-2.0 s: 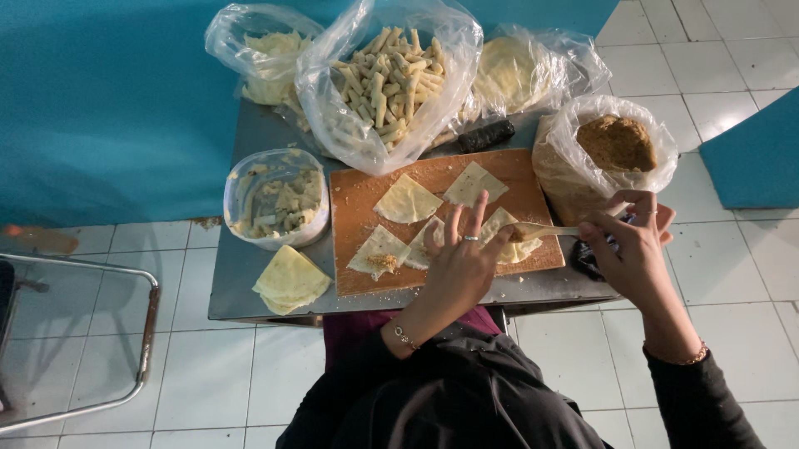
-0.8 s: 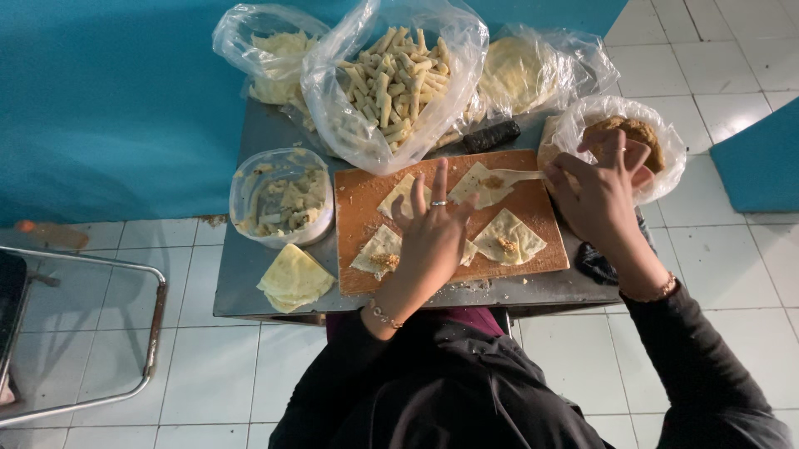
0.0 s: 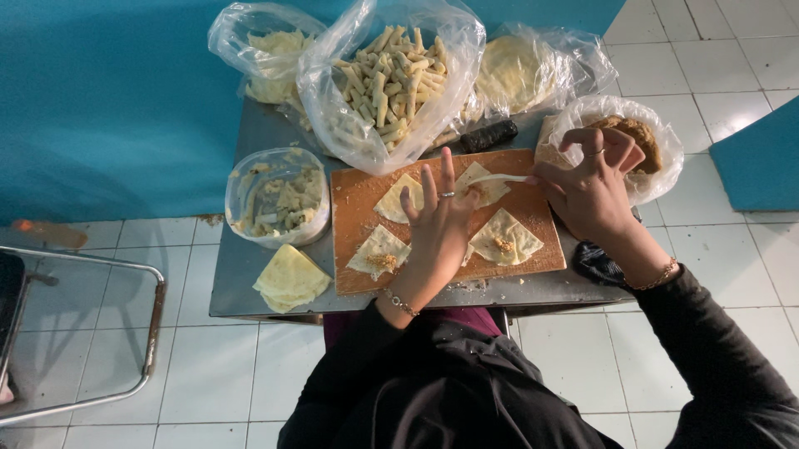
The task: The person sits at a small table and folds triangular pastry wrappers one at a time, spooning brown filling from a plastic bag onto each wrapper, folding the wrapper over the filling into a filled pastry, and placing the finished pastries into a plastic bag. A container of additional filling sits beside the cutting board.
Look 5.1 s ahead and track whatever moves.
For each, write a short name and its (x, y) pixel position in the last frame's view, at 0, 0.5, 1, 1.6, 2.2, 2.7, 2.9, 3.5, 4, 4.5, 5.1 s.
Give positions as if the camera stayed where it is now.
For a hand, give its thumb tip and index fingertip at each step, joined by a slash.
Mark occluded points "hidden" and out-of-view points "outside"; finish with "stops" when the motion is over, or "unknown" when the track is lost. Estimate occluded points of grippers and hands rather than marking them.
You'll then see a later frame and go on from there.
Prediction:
cream plastic spoon: (502, 178) (578, 147) (619, 156) (645, 133) (444, 188) (438, 190) (451, 184) (632, 168) stops
triangular pastry wrapper: (378, 253) (378, 253) (378, 253) (378, 253) (378, 253) (378, 253) (378, 253) (378, 253) (378, 253) (365, 254) (360, 254)
left hand: (461, 215)/(475, 193) (458, 208)/(471, 190) (457, 208)/(460, 194) (423, 201)/(420, 200) (385, 229)/(410, 203) (388, 229)/(407, 198) (388, 232)/(394, 206) (412, 261)/(400, 251) (386, 262)/(382, 254) (373, 266)/(364, 262) (369, 258)/(370, 247)
right hand: (533, 184)/(532, 175) (613, 161)/(620, 164) (609, 160)/(615, 158) (699, 134)/(692, 146) (473, 182)/(477, 179) (470, 193)/(473, 190) (488, 179)/(492, 179) (620, 200)/(630, 197) (446, 264)/(452, 245) (410, 259)/(414, 251) (414, 253)/(416, 245)

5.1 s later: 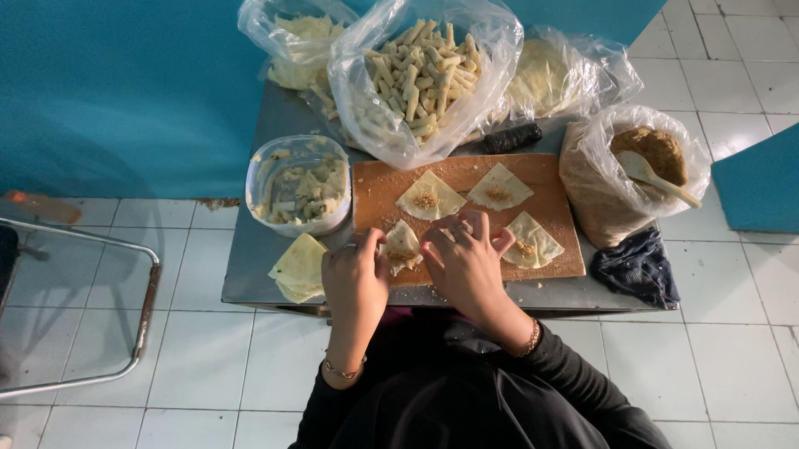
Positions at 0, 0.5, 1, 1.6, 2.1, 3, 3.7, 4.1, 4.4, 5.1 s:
triangular pastry wrapper: (401, 247) (402, 248) (402, 245) (401, 237) (402, 235) (401, 237) (403, 233) stops
left hand: (379, 253)/(381, 241) (393, 250)/(397, 229) (391, 277)/(402, 244) (394, 256)/(397, 246) (392, 253)/(395, 243) (385, 271)/(398, 253) (394, 253)/(394, 246) (393, 248)/(391, 237) (394, 254)/(396, 245) (389, 252)/(396, 245)
right hand: (425, 251)/(427, 242) (416, 257)/(413, 227) (414, 269)/(411, 231) (415, 264)/(411, 246) (411, 259)/(407, 249) (411, 265)/(410, 254) (412, 256)/(405, 243) stops

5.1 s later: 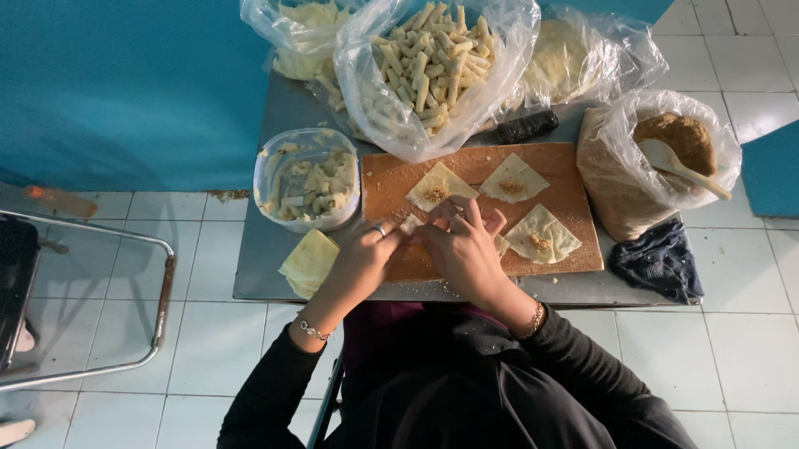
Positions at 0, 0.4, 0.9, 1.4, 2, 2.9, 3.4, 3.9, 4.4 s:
triangular pastry wrapper: (411, 227) (410, 224) (406, 219) (406, 215) (402, 210) hidden hidden hidden hidden
triangular pastry wrapper: (499, 244) (499, 244) (499, 244) (499, 244) (499, 244) (499, 244) (471, 238) stops
left hand: (399, 245)/(407, 238) (408, 237)/(403, 231) (398, 235)/(407, 219) (396, 235)/(405, 210) (355, 217)/(364, 195) (439, 251)/(427, 243) (447, 248)/(443, 243) (456, 250)/(463, 225) (465, 253)/(460, 243)
right hand: (423, 246)/(416, 236) (420, 243)/(417, 230) (428, 239)/(417, 227) (431, 235)/(415, 216) (411, 213)/(409, 205) (505, 244)/(513, 233) (490, 248)/(496, 236) (478, 246)/(488, 212) (477, 260)/(478, 220)

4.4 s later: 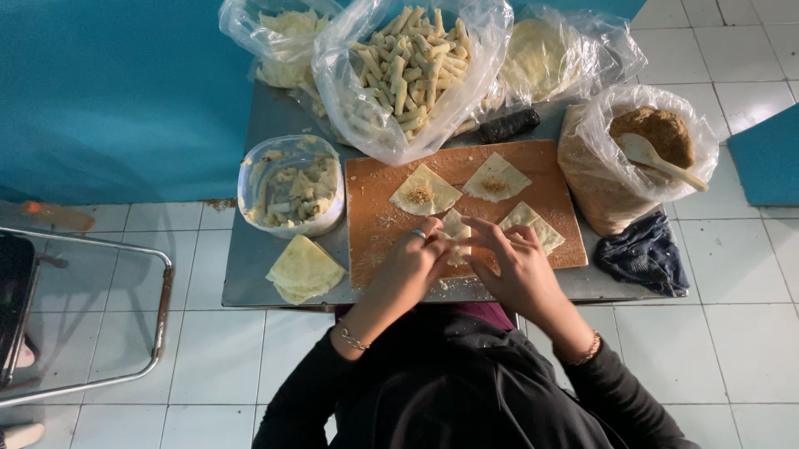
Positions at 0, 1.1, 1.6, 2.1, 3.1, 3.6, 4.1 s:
triangular pastry wrapper: (456, 234) (456, 227) (453, 226) (455, 222) (455, 219) (453, 215) (452, 210)
left hand: (456, 253)/(450, 243) (449, 250)/(447, 240) (443, 251)/(442, 236) (441, 243)/(443, 235) (438, 237)/(440, 228) (436, 235)/(439, 226) (432, 231)/(438, 212)
right hand: (467, 260)/(466, 220) (464, 247)/(458, 227) (468, 248)/(462, 238) (461, 247)/(459, 239) (455, 241)/(455, 229) (457, 234)/(456, 220) (463, 228)/(451, 210)

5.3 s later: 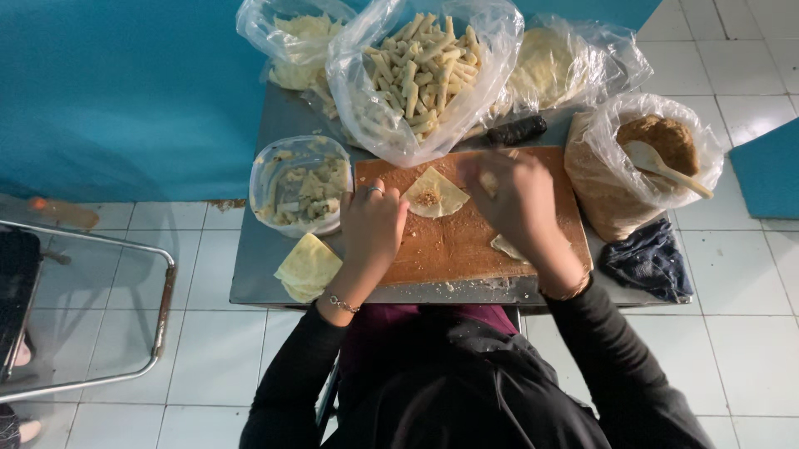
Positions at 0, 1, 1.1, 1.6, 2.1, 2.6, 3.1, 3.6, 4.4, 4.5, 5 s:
triangular pastry wrapper: (433, 195) (446, 216) (448, 230) (446, 234) (445, 234) (445, 233) (446, 229) (446, 231) (444, 228) stops
left hand: (405, 204)/(392, 204) (427, 213)/(420, 215) (428, 227)/(424, 224) (440, 239)/(440, 225) (439, 245)/(440, 239) (437, 268)/(442, 246) (445, 249)/(440, 241) (436, 253)/(434, 243) (429, 244)/(444, 232) (432, 245)/(441, 234) (430, 241)/(434, 235)
right hand: (463, 172)/(462, 166) (467, 214)/(472, 208) (469, 229)/(474, 224) (458, 246)/(463, 223) (455, 257)/(454, 225) (456, 252)/(452, 229) (455, 243)/(455, 237) (458, 256)/(454, 240) (448, 244)/(452, 233) (448, 246)/(453, 234) (455, 242)/(451, 230)

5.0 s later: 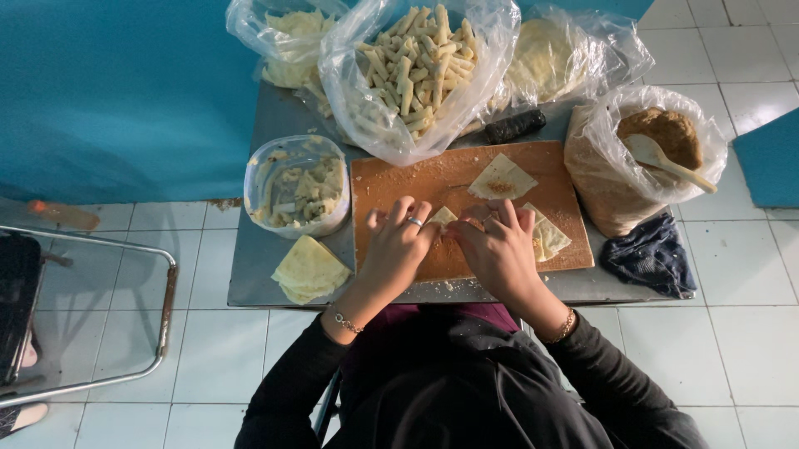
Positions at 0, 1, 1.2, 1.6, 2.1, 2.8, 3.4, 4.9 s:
triangular pastry wrapper: (442, 222) (449, 213) (444, 208) (437, 198) hidden hidden hidden hidden
left hand: (429, 238)/(433, 232) (431, 224)/(434, 213) (427, 220)/(434, 200) (411, 223)/(419, 201) (444, 241)/(444, 224) (499, 247)/(497, 231) (532, 238)/(536, 214) (524, 251)/(515, 237)
right hand: (454, 239)/(451, 227) (462, 231)/(446, 202) (462, 236)/(444, 203) (450, 201)/(441, 187) (400, 87)/(418, 26) (550, 244)/(562, 236) (544, 242)/(563, 218) (539, 246)/(536, 234)

